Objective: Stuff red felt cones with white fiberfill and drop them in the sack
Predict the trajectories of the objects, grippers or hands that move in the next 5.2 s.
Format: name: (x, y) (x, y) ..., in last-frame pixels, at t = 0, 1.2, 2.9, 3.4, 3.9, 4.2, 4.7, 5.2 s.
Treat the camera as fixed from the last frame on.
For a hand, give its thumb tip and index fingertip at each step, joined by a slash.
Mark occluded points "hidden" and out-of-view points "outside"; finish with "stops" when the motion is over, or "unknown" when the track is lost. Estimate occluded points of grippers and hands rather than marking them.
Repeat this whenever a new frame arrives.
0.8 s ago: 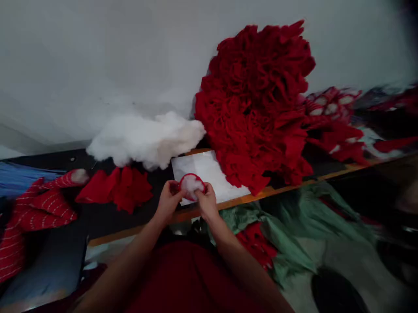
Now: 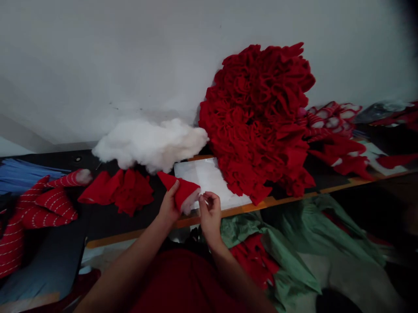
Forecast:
red felt cone: (180, 190) (183, 192) (185, 194) (186, 193) (189, 190) (183, 189) (182, 188) (179, 191)
left hand: (180, 181)/(183, 180) (175, 185)/(186, 180) (180, 185)/(181, 177) (173, 178)/(184, 176) (178, 178)/(183, 174) (172, 178)/(187, 179) (175, 181)/(192, 182) (173, 183)/(187, 184)
right hand: (202, 200)/(204, 194) (184, 214)/(184, 198) (185, 214)/(177, 198) (185, 211)/(179, 195) unknown

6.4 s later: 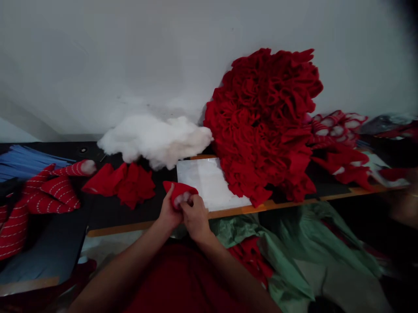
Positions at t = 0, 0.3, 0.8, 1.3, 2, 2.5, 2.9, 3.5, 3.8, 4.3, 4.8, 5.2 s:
red felt cone: (180, 192) (158, 197) (145, 175) (168, 158) (168, 181) (179, 177) (185, 177) (189, 181) (186, 182) (189, 185) (191, 183) (192, 179)
left hand: (176, 185)/(183, 190) (154, 189)/(161, 192) (142, 171)/(151, 171) unknown
right hand: (183, 204)/(178, 203) (174, 207)/(168, 200) (167, 162)/(170, 155) (186, 167)/(186, 168) (183, 183)/(181, 176) (191, 184)/(190, 178) (198, 185)/(199, 180) (200, 187)/(201, 179) (193, 189)/(195, 181) (191, 189)/(194, 183) (196, 186)/(199, 183) (192, 189)/(198, 177)

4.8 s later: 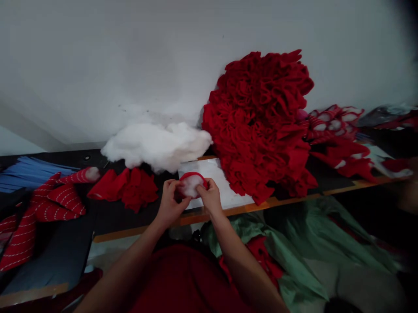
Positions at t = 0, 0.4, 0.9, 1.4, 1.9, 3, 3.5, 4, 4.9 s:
red felt cone: (192, 183) (193, 179) (192, 182) (191, 184) (191, 187) (193, 193) (194, 191) stops
left hand: (188, 198)/(185, 187) (188, 192)/(190, 188) (181, 189)/(181, 194) (187, 193)/(182, 183) (185, 186)/(184, 180) (187, 196)/(189, 186) (183, 193)/(185, 186) (183, 187)/(186, 183) (189, 192)/(189, 181)
right hand: (198, 186)/(200, 183) (194, 189)/(199, 177) (200, 187)/(202, 181) (200, 185)/(201, 180) (199, 187)/(201, 183) (201, 190)/(199, 185) (203, 193)/(200, 188) (198, 197)/(196, 181) (203, 187)/(202, 183)

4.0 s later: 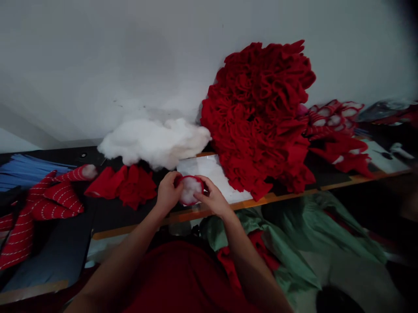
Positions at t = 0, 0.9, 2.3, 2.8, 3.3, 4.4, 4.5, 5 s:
red felt cone: (191, 188) (193, 185) (242, 195) (290, 264) (254, 256) hidden hidden hidden
left hand: (181, 184)/(184, 180) (187, 189)/(187, 178) (247, 208)/(237, 189) (254, 249)/(250, 233) (227, 230)/(224, 223) (128, 183)/(129, 183) (128, 180)/(129, 182) (168, 162)/(170, 165)
right hand: (196, 194)/(194, 178) (201, 184)/(200, 180) (254, 213)/(254, 208) (304, 274)/(293, 273) (252, 227)/(249, 230) (152, 175)/(155, 167) (164, 167)/(175, 157) (168, 167)/(167, 169)

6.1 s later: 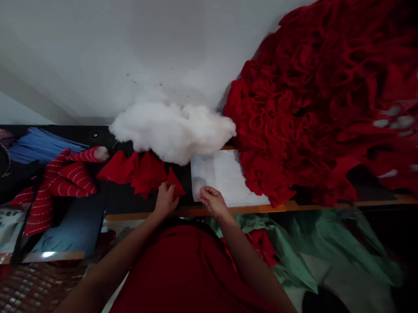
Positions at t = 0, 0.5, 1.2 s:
left hand: (176, 195)/(176, 188) (193, 195)/(190, 193) (181, 191)/(182, 182)
right hand: (200, 189)/(203, 190) (193, 194)/(191, 189) (211, 196)/(211, 195)

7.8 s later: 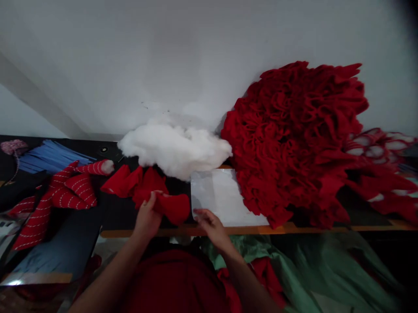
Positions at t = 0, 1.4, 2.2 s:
red felt cone: (172, 207) (182, 184) (184, 195)
white fiberfill tuft: hidden (257, 201) (211, 213)
left hand: (158, 192)/(163, 194) (175, 166)/(180, 163) (166, 175)/(178, 168)
right hand: (198, 217)/(194, 209) (266, 207)/(260, 201) (218, 214)/(212, 200)

